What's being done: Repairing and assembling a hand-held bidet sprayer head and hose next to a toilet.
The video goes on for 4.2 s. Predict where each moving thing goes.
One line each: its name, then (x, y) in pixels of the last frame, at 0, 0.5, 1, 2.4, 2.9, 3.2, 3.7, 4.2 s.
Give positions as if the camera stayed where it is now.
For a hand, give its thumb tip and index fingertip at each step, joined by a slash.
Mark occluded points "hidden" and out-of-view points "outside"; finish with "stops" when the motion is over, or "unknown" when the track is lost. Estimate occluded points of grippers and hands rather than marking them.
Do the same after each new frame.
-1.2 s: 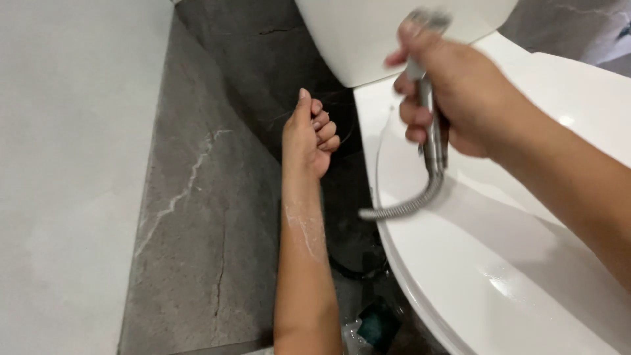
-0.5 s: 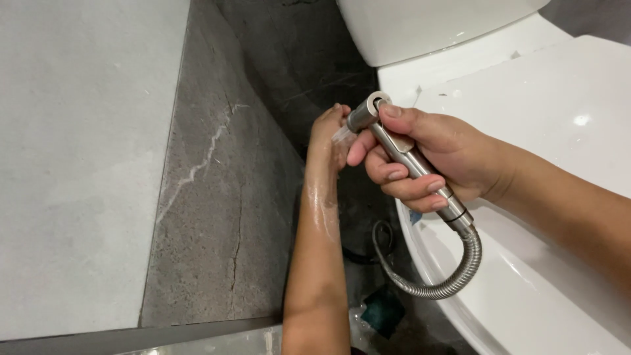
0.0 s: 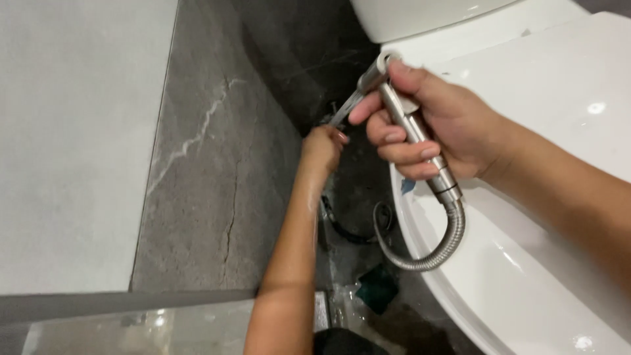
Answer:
stainless steel bidet sprayer with hose: (410, 124) (353, 151) (339, 138) (330, 137) (337, 109) (355, 68) (362, 95) (351, 111)
left hand: (334, 138)/(342, 138) outside (331, 218)/(311, 198) (307, 117)/(345, 136) (360, 105)/(355, 97) (364, 167)/(340, 145) (319, 67)/(381, 78) (322, 88)/(366, 103)
right hand: (400, 62)/(360, 122) (324, 112)/(319, 149) (317, 110)/(302, 113) (301, 122)/(311, 100) (312, 86)/(333, 72) (331, 33)/(347, 14) outside/(365, 20) outside/(394, 5)

